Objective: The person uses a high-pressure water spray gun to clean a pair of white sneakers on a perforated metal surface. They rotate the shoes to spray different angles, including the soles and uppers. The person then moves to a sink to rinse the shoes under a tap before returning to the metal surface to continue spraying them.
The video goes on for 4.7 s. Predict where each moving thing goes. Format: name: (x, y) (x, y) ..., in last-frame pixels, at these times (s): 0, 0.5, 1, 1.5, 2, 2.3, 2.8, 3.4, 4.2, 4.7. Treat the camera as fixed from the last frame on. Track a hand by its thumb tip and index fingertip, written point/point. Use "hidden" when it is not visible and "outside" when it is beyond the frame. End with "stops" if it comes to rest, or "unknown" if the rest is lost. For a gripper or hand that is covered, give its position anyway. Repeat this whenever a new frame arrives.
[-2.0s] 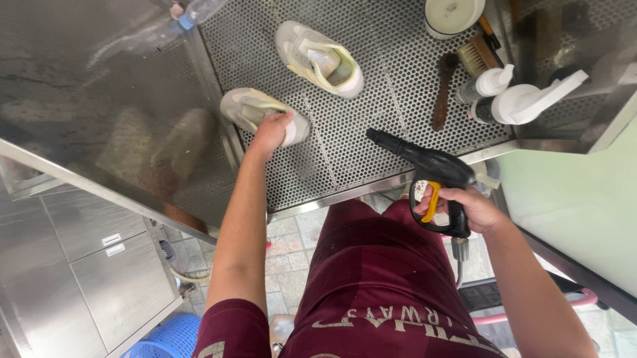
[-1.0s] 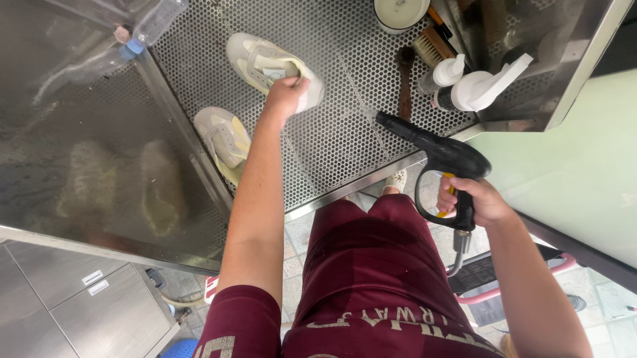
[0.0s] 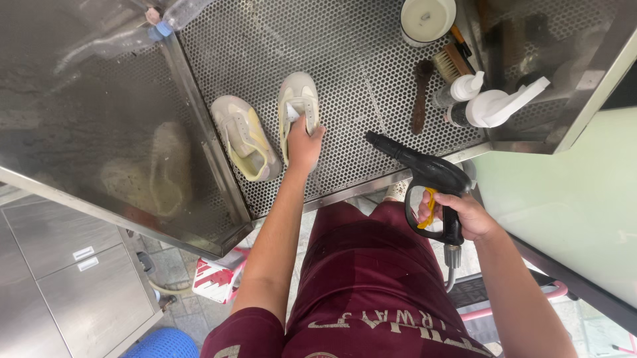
white and yellow sneaker: (299, 111) (293, 103) (292, 105) (293, 107) (298, 107) (299, 110) (298, 112) (302, 114) (313, 112) (310, 111)
black spray gun with yellow trigger: (434, 175) (449, 160) (439, 162) (438, 163) (438, 155) (448, 150) (430, 171) (431, 168) (430, 149) (429, 148)
left hand: (324, 127)/(312, 112) (311, 131)/(309, 92) (310, 132)/(306, 93) (309, 132)/(307, 95) (315, 131)/(317, 101) (311, 139)/(314, 108) (294, 129)/(284, 127) (302, 133)/(302, 116) (301, 111)/(308, 100) (298, 112)/(308, 101)
right hand: (437, 194)/(425, 202) (450, 180)/(444, 187) (437, 181)/(436, 194) (439, 188)/(439, 198) (436, 176)/(437, 187) (449, 178)/(438, 184) (428, 198)/(420, 199) (428, 194)/(424, 197) (425, 175)/(427, 181) (424, 171)/(427, 184)

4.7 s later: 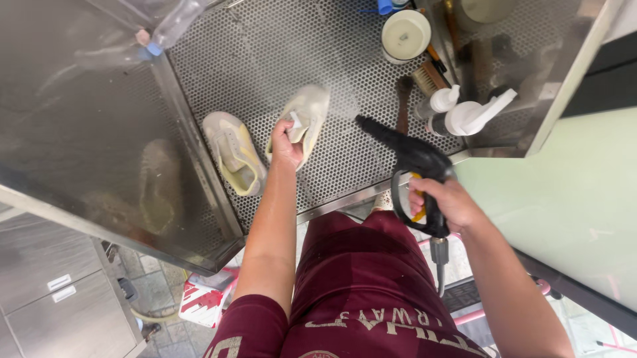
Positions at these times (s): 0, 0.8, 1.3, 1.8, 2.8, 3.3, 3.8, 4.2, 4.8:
white and yellow sneaker: (302, 122) (309, 125) (308, 123) (308, 113) (294, 101) (300, 108) (306, 110) (306, 113) (304, 115)
black spray gun with yellow trigger: (418, 159) (423, 185) (431, 178) (432, 174) (433, 181) (430, 183) (403, 190) (433, 185) (423, 176)
left hand: (290, 122)/(300, 112) (293, 132)/(298, 118) (285, 102)/(305, 106) (281, 107)/(301, 102) (291, 99)/(293, 90) (301, 122)/(304, 108) (263, 101)/(305, 96) (287, 108)/(307, 102) (295, 117)/(306, 113)
right hand: (414, 182)/(416, 193) (419, 208)/(414, 210) (427, 202)/(424, 209) (433, 197)/(432, 206) (428, 211)/(428, 212) (423, 211)/(428, 213) (405, 223)/(411, 224) (428, 214)/(433, 216) (417, 200)/(417, 203)

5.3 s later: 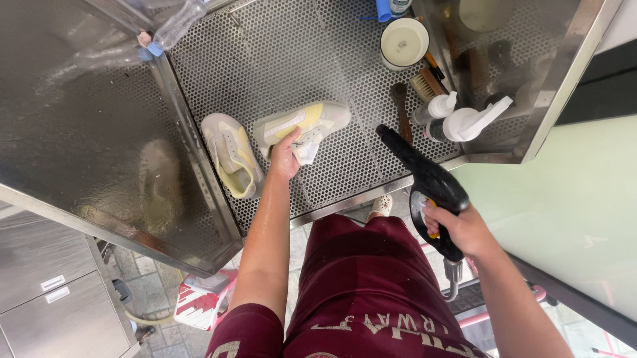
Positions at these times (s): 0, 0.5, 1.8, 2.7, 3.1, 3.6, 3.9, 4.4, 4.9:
white and yellow sneaker: (303, 124) (299, 129) (312, 143) (322, 160) (326, 159) (327, 152) (324, 153) (316, 164) (313, 164)
black spray gun with yellow trigger: (434, 182) (417, 188) (375, 212) (379, 189) (383, 178) (386, 170) (385, 181) (370, 172) (368, 167)
left hand: (296, 129)/(304, 124) (285, 124)/(296, 119) (304, 165)/(295, 161) (350, 171)/(330, 141) (329, 168)/(328, 155) (330, 153)/(325, 141) (333, 171)/(332, 152) (332, 183)/(323, 139) (332, 177)/(327, 152)
right hand: (425, 210)/(429, 210) (411, 214)/(410, 210) (378, 240)/(381, 238) (376, 208)/(376, 213) (383, 196)/(386, 204) (386, 190)/(390, 199) (382, 202)/(383, 205) (371, 190)/(372, 191) (371, 187)/(378, 189)

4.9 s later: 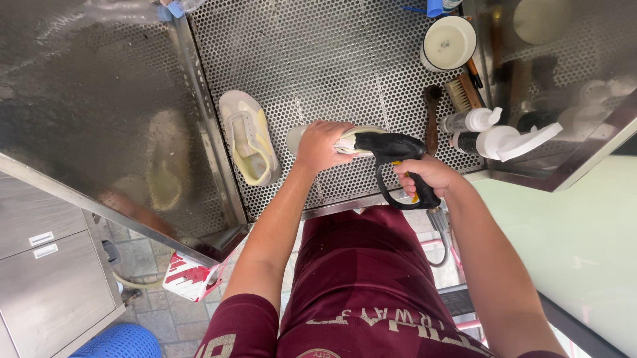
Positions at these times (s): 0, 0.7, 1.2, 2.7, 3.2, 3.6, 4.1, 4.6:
white and yellow sneaker: (336, 140) (335, 139) (334, 139) (331, 139) (331, 140) (338, 140) (355, 131) (351, 134)
black spray gun with yellow trigger: (395, 148) (387, 151) (385, 155) (380, 161) (382, 162) (430, 190) (464, 177) (444, 125)
left hand: (355, 156)/(353, 129) (352, 154)/(351, 127) (351, 156)/(349, 127) (350, 154)/(346, 128) (349, 155)/(347, 126) (347, 159)/(347, 123) (339, 109)/(368, 113) (334, 122)/(382, 129)
right hand: (396, 169)/(403, 172) (395, 167)/(402, 170) (396, 168)/(404, 172) (393, 168)/(400, 173) (393, 169)/(398, 173) (435, 214)/(435, 205) (454, 188)/(453, 182) (448, 126)/(470, 117)

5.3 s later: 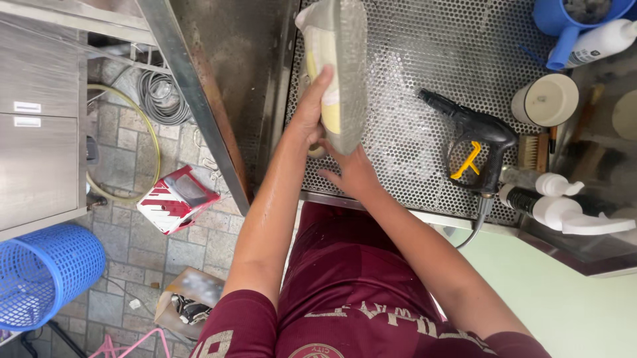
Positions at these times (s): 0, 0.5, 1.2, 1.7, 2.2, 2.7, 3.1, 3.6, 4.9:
white and yellow sneaker: (313, 145) (327, 101) (304, 146) (310, 150) (417, 178) (389, 122) (400, 120) hidden hidden
white and yellow sneaker: (334, 72) (330, 145) (302, 66) (325, 92) (320, 105) (353, 143) (364, 140) (405, 19) hidden
left hand: (327, 72)/(342, 68) (332, 182)/(327, 128) (307, 82)/(321, 59) (323, 110)/(344, 89) (325, 136)/(335, 115) (354, 168)/(359, 132) (328, 203)/(327, 194) (336, 252)/(329, 242) (258, 283)/(256, 279)
right hand: (323, 175)/(326, 143) (372, 172)/(376, 150) (330, 183)/(338, 167) (330, 175)/(344, 171) (453, 200)/(460, 199) (402, 161)/(406, 156) (394, 157)/(412, 142) (404, 46)/(394, 36) unknown

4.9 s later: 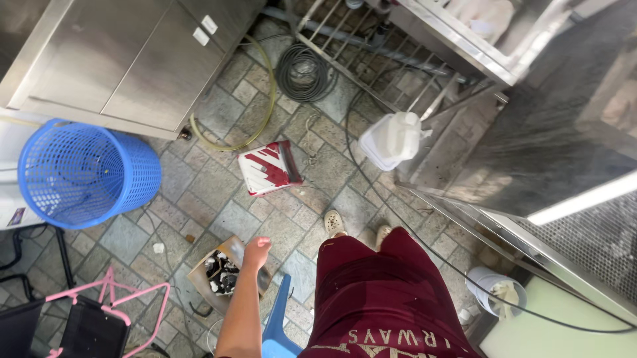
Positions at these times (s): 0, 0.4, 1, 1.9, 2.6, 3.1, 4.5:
left hand: (272, 239)/(269, 235) (277, 211)/(275, 206) (249, 131)/(247, 129) outside outside outside outside

